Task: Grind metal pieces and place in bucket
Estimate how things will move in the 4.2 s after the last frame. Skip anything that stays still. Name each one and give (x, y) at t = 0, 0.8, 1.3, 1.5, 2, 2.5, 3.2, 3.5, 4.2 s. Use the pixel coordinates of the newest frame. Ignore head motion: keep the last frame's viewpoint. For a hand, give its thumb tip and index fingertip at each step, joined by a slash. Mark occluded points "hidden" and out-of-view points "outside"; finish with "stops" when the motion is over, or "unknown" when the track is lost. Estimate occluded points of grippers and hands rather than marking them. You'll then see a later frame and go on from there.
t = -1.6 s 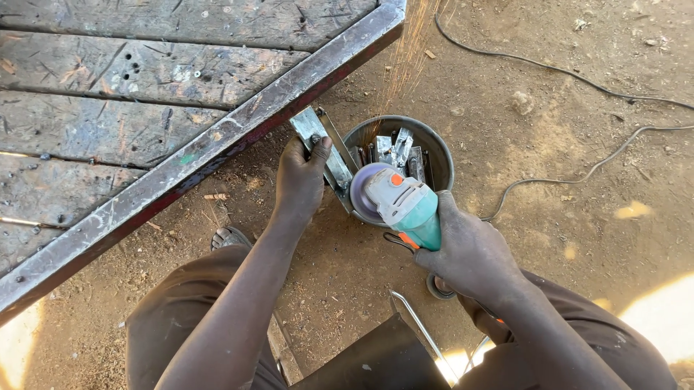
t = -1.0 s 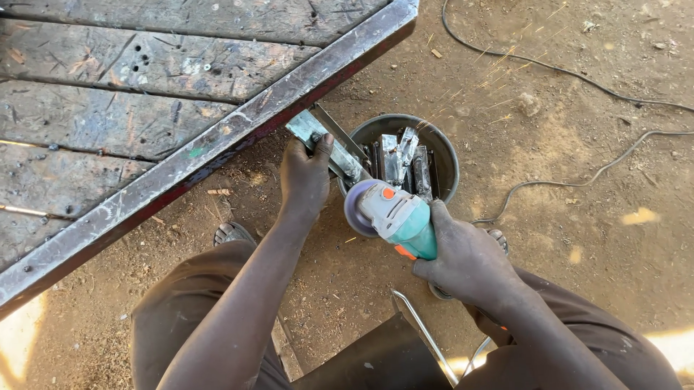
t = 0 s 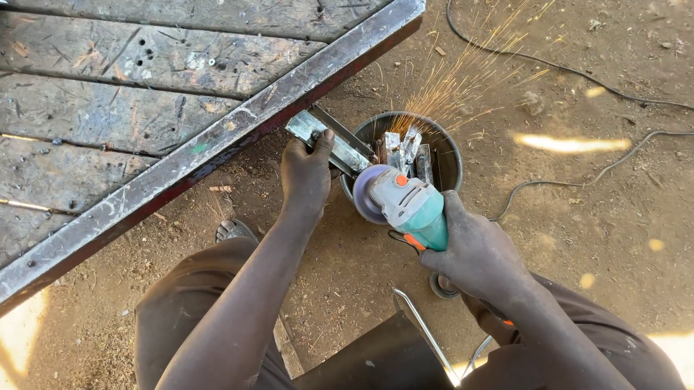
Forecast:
teal and grey angle grinder: (421, 217) (428, 213) (429, 216) (428, 216) (452, 197) (442, 199) (434, 207) (428, 211) (429, 210)
left hand: (326, 137)/(321, 151) (330, 134)/(326, 149) (333, 137)/(329, 149) (333, 139)/(329, 150) (309, 128)/(310, 140) (306, 128)/(308, 135) (307, 125)/(307, 132) (311, 126)/(310, 131) (306, 123)/(303, 125)
right hand: (425, 256)/(440, 211) (430, 251)/(448, 214) (428, 251)/(449, 213) (427, 252)/(445, 212) (442, 233)/(469, 198) (434, 235)/(462, 200) (431, 243)/(454, 201) (431, 246)/(447, 202) (433, 247)/(448, 199)

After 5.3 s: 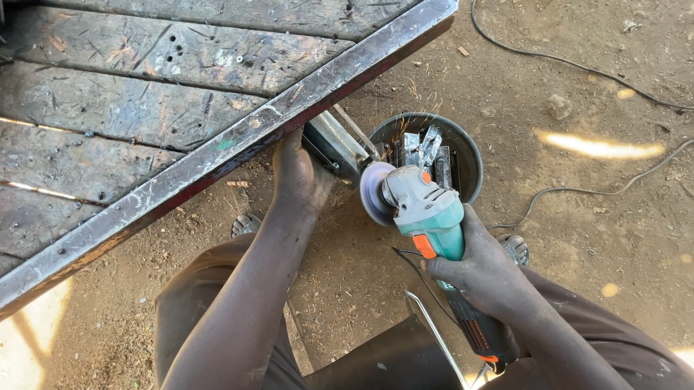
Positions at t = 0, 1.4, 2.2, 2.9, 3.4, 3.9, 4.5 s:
teal and grey angle grinder: (439, 236) (453, 219) (441, 241) (465, 232) (483, 230) (480, 226) (472, 238)
shiny metal bracket with bolts: (335, 143) (352, 162) (350, 148) (330, 179) (210, 137) (134, 161) (258, 259)
left hand: (307, 123)/(318, 114) (350, 119)/(346, 131) (333, 110)/(341, 115) (311, 140)/(318, 149) (135, 91)/(161, 99) (116, 166)/(59, 174) (309, 245)/(269, 245)
right hand: (429, 266)/(431, 216) (439, 253)/(466, 217) (413, 267)/(428, 221) (440, 237)/(456, 209) (464, 215)/(474, 202) (463, 209)/(470, 199) (459, 217)/(462, 207)

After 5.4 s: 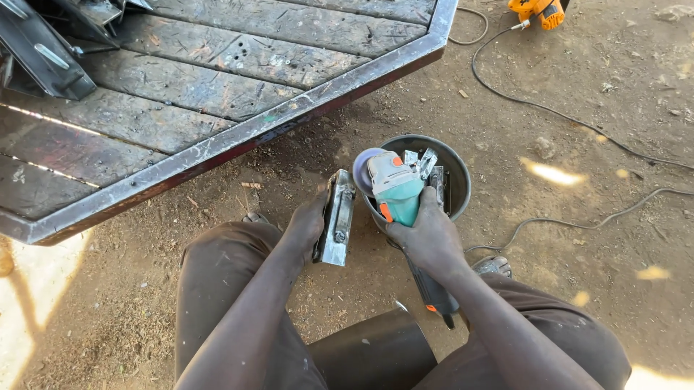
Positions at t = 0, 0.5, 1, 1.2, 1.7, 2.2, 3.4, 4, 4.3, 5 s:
teal and grey angle grinder: (403, 211) (388, 214) (394, 213) (396, 216) (425, 193) (393, 208) (386, 227) (390, 221) (388, 220) (394, 211)
shiny metal bracket with bolts: (336, 218) (327, 215) (330, 219) (328, 215) (309, 201) (337, 219) (321, 202) (322, 209) (323, 211) (328, 213)
left hand: (322, 187)/(337, 208) (309, 190)/(324, 203) (316, 195)/(332, 209) (314, 191)/(331, 205) (279, 176)/(288, 189) (323, 192)/(335, 210) (298, 176)/(320, 188) (311, 186)/(320, 196) (310, 185)/(323, 194) (321, 184)/(333, 198)
right hand: (388, 226)/(415, 203) (379, 238)/(402, 212) (388, 235)/(408, 206) (395, 238)/(411, 205) (404, 211)/(439, 183) (387, 232)/(407, 199) (389, 254)/(403, 213) (391, 248)/(402, 208) (389, 245)/(401, 201) (397, 245)/(409, 189)

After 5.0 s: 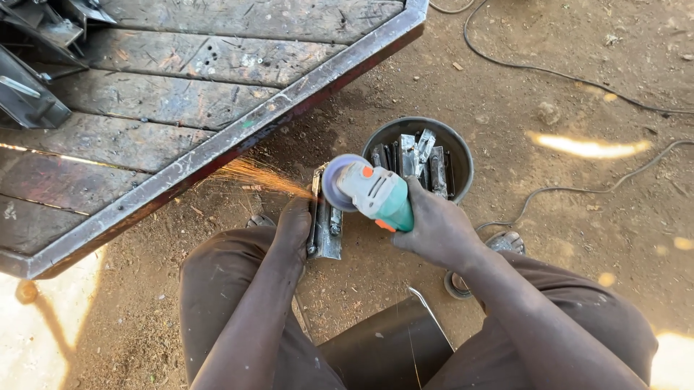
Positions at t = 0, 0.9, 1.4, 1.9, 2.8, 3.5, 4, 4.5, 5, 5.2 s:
teal and grey angle grinder: (391, 207) (478, 178) (503, 182) (574, 170) (488, 169) (483, 173) (489, 173) (428, 214) (410, 218) (414, 216)
shiny metal bracket with bolts: (326, 214) (325, 216) (342, 222) (430, 190) (443, 171) stops
dark metal bracket with bolts: (24, 90) (24, 90) (24, 90) (18, 88) (9, 85) (107, 110) (304, 215) (348, 172) (342, 170) (347, 175)
left hand: (316, 185)/(330, 198) (327, 185)/(332, 200) (328, 194)/(340, 218) (427, 174)/(428, 180) outside (152, 122)/(82, 80) (329, 208)/(288, 170) (331, 142)/(344, 164) (329, 139)/(344, 156) (334, 140)/(346, 155)
right hand: (397, 242)/(406, 182) (485, 139)/(468, 152) (514, 148)/(491, 146) (602, 133)/(580, 128) (505, 136)/(479, 139) (497, 142)/(473, 144) (512, 127)/(471, 147) (414, 208)/(421, 199) (388, 221)/(405, 194) (389, 222)/(405, 191)

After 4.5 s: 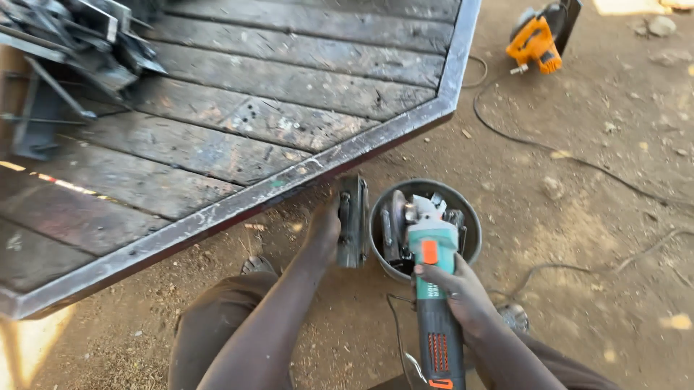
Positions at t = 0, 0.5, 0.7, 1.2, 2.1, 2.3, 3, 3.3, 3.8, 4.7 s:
teal and grey angle grinder: (435, 276) (417, 278) (421, 277) (423, 271) (524, 218) (567, 209) (353, 123) (275, 47) (251, 71) (274, 120)
dark metal bracket with bolts: (352, 221) (349, 221) (354, 226) (352, 226) (378, 271) (384, 284) (253, 82) (258, 86) (273, 98) (273, 82)
left hand: (339, 191)/(350, 213) (339, 190)/(352, 207) (344, 190)/(355, 207) (343, 190)/(353, 207) (395, 242)/(391, 259) (399, 247)/(399, 260) (229, 43)/(263, 52) (249, 45)/(264, 55) (267, 73)/(279, 78) (263, 74)/(273, 76)
right hand: (422, 269)/(428, 258) (395, 281)/(412, 251) (396, 281)/(411, 248) (398, 278)/(414, 238) (524, 192)/(505, 188) (562, 181)/(557, 164) (308, 146)/(370, 101) (237, 77)/(302, 40) (224, 114)/(278, 67) (250, 157)/(298, 110)

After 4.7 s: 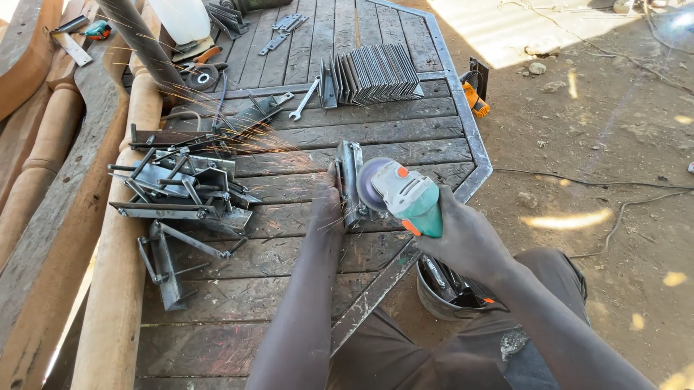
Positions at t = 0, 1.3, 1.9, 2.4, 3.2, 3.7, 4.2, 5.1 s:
teal and grey angle grinder: (423, 212) (479, 175) (474, 186) (476, 186) (466, 182) (482, 178) (477, 179) (463, 191)
dark metal bracket with bolts: (352, 184) (371, 197) (374, 207) (375, 212) (384, 191) (395, 195) stops
left hand: (341, 180)/(350, 180) (358, 168)/(369, 181) (368, 175)/(376, 186) (378, 177)/(379, 192) (355, 153)/(405, 175) (376, 168)/(406, 188) (366, 170)/(390, 198) (359, 160)/(401, 173)
right hand: (418, 241)/(433, 201) (456, 199)/(485, 170) (464, 214)/(488, 177) (475, 220)/(492, 179) (455, 213)/(482, 178) (470, 209)/(501, 179) (462, 208)/(493, 180) (456, 220)/(478, 188)

